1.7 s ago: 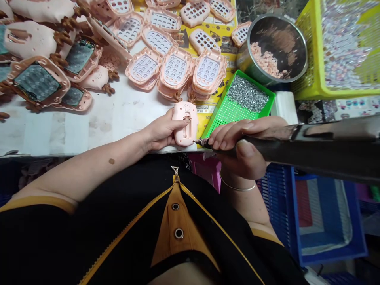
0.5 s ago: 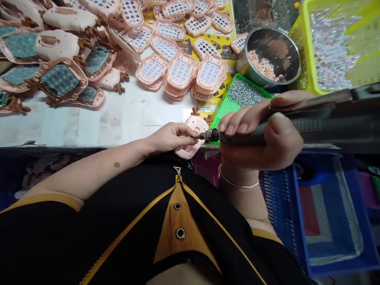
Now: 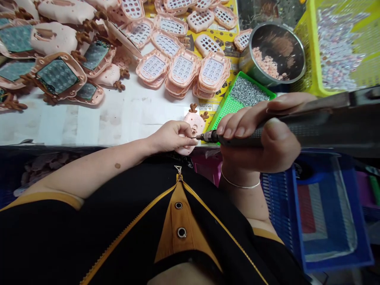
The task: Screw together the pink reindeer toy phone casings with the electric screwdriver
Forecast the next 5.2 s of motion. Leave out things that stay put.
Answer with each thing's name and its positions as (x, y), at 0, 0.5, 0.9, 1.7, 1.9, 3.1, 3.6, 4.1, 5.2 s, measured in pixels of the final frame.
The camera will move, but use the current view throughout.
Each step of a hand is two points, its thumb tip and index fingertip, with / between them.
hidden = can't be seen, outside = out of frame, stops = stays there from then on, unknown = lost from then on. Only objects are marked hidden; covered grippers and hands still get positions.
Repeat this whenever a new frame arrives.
electric screwdriver: (309, 127) (307, 131) (307, 144) (294, 135) (292, 133) (330, 84) (303, 139) (279, 133) hidden
pink reindeer toy phone: (191, 131) (190, 130) (186, 123) (187, 123) (188, 123) (192, 123) (191, 122) (191, 124) (150, 110)
left hand: (199, 144)/(189, 141) (197, 143)/(196, 134) (189, 130)/(194, 116) (190, 131)/(196, 117) (191, 131)/(197, 117) (196, 128)/(196, 124) (197, 120)/(198, 120) (202, 123)/(200, 125) (144, 117)/(156, 108)
right hand: (273, 125)/(257, 136) (268, 124)/(251, 137) (274, 139)/(265, 149) (223, 133)/(231, 130) (212, 138)/(222, 136) (277, 84)/(278, 82) (277, 133)/(266, 133) (209, 136)/(219, 135) unknown

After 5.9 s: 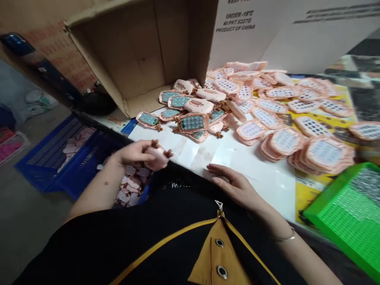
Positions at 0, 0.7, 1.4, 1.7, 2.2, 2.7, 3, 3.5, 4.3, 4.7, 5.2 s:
pink antlered casing with circuit board: (148, 120) (143, 122) (234, 156) (222, 145) (211, 138) (209, 146) (221, 154) (225, 153) (241, 159) (229, 149) (242, 149)
pink front casing with white keypad: (252, 130) (252, 130) (252, 130) (252, 130) (248, 134) (229, 152) (236, 161) (241, 162) (250, 164) (243, 155) (233, 152)
left hand: (160, 158)/(166, 151) (149, 131)/(146, 111) (241, 167)/(236, 140) (220, 145)/(228, 146) (202, 119)/(221, 134) (198, 123)/(219, 137) (209, 128)/(229, 145) (218, 130)/(232, 146) (230, 137)/(243, 147) (237, 140)/(225, 140) (256, 149)/(244, 138)
right hand: (211, 178)/(206, 165) (211, 171)/(206, 172) (254, 156)/(243, 156) (249, 134)/(241, 140) (242, 146)/(235, 147) (233, 177)/(228, 170) (266, 158)/(230, 149) (270, 166)/(227, 149) (282, 179)/(234, 161) (252, 167)/(232, 154) (224, 165)/(225, 143)

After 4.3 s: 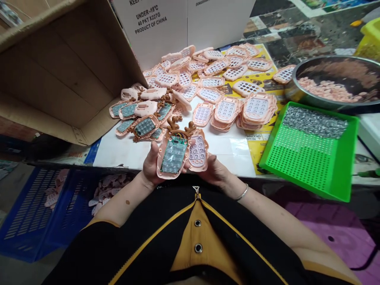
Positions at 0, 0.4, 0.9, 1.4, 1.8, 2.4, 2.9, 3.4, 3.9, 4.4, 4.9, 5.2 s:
pink antlered casing with circuit board: (173, 155) (170, 148) (182, 142) (181, 155) (182, 149) (191, 149) (202, 144) (190, 144) (196, 139) (225, 142) (245, 154) (246, 153)
pink front casing with white keypad: (197, 150) (193, 143) (187, 143) (186, 154) (182, 153) (191, 153) (203, 147) (191, 147) (195, 141) (225, 145) (245, 155) (246, 155)
left hand: (153, 142)/(183, 139) (168, 138)/(173, 137) (188, 139)/(188, 129) (176, 138)/(185, 138) (183, 143)/(184, 135) (196, 146)/(195, 135) (204, 150)/(199, 136) (195, 136)/(194, 135) (191, 123)/(201, 131) unknown
right hand: (214, 156)/(185, 153) (195, 155)/(185, 146) (177, 161)/(180, 137) (185, 165)/(179, 160) (185, 159)/(185, 158) (190, 156)/(187, 143) (206, 145)/(200, 136) (192, 149)/(192, 144) (198, 151)/(193, 143) (230, 150)/(220, 146) outside outside

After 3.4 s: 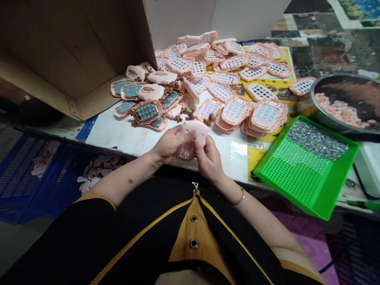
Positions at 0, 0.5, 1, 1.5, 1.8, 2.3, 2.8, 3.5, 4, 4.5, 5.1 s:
pink antlered casing with circuit board: (191, 139) (197, 135) (227, 144) (243, 158) (244, 158) (243, 158) (244, 159) (241, 161) stops
pink front casing with white keypad: (191, 142) (197, 137) (226, 146) (242, 160) (243, 160) (243, 159) (244, 160) (241, 162) stops
left hand: (198, 131)/(196, 131) (196, 117)/(205, 127) unknown
right hand: (191, 145)/(192, 140) (197, 147)/(193, 138) (230, 153)/(219, 147) outside outside (367, 133)/(379, 129) unknown

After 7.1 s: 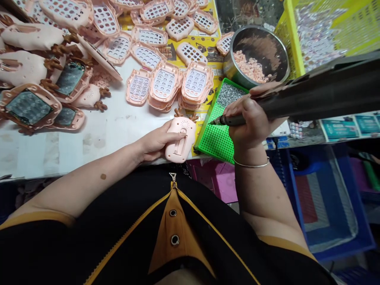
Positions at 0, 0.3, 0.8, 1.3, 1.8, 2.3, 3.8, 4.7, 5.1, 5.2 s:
electric screwdriver: (303, 97) (304, 98) (306, 93) (307, 95) (307, 95) (307, 100) (337, 139) (325, 122) (298, 173) (291, 172)
left hand: (189, 137)/(187, 122) (188, 136)/(188, 129) (188, 132)/(186, 123) (187, 131)/(186, 123) stops
right hand: (244, 102)/(251, 95) (241, 101)/(246, 96) (252, 97)/(257, 93) (258, 97)/(260, 91) (246, 100)/(249, 94) (255, 103)/(258, 96) (310, 134)/(297, 120) (288, 115)/(285, 108) (249, 183)/(254, 175) (222, 176)/(229, 168)

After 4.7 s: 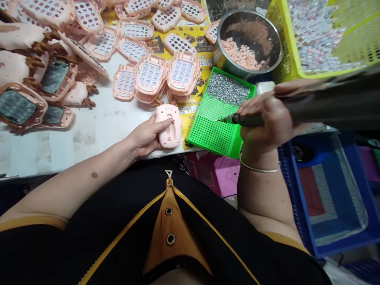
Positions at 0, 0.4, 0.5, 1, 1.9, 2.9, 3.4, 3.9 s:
electric screwdriver: (312, 105) (274, 156) (265, 155) (249, 155) outside stops
pink antlered casing with circuit board: (169, 126) (170, 126) (170, 127) (171, 127) hidden (95, 121) (90, 126) (83, 128)
pink front casing with white keypad: (169, 127) (170, 128) (170, 129) (171, 128) hidden (96, 118) (91, 121) (84, 123)
right hand: (268, 98)/(267, 92) (212, 166)/(220, 158) (190, 162)/(197, 153) (163, 161)/(173, 158) (221, 150)/(270, 129) (106, 153)/(106, 127) (114, 159)/(107, 138) (96, 154)/(106, 137)

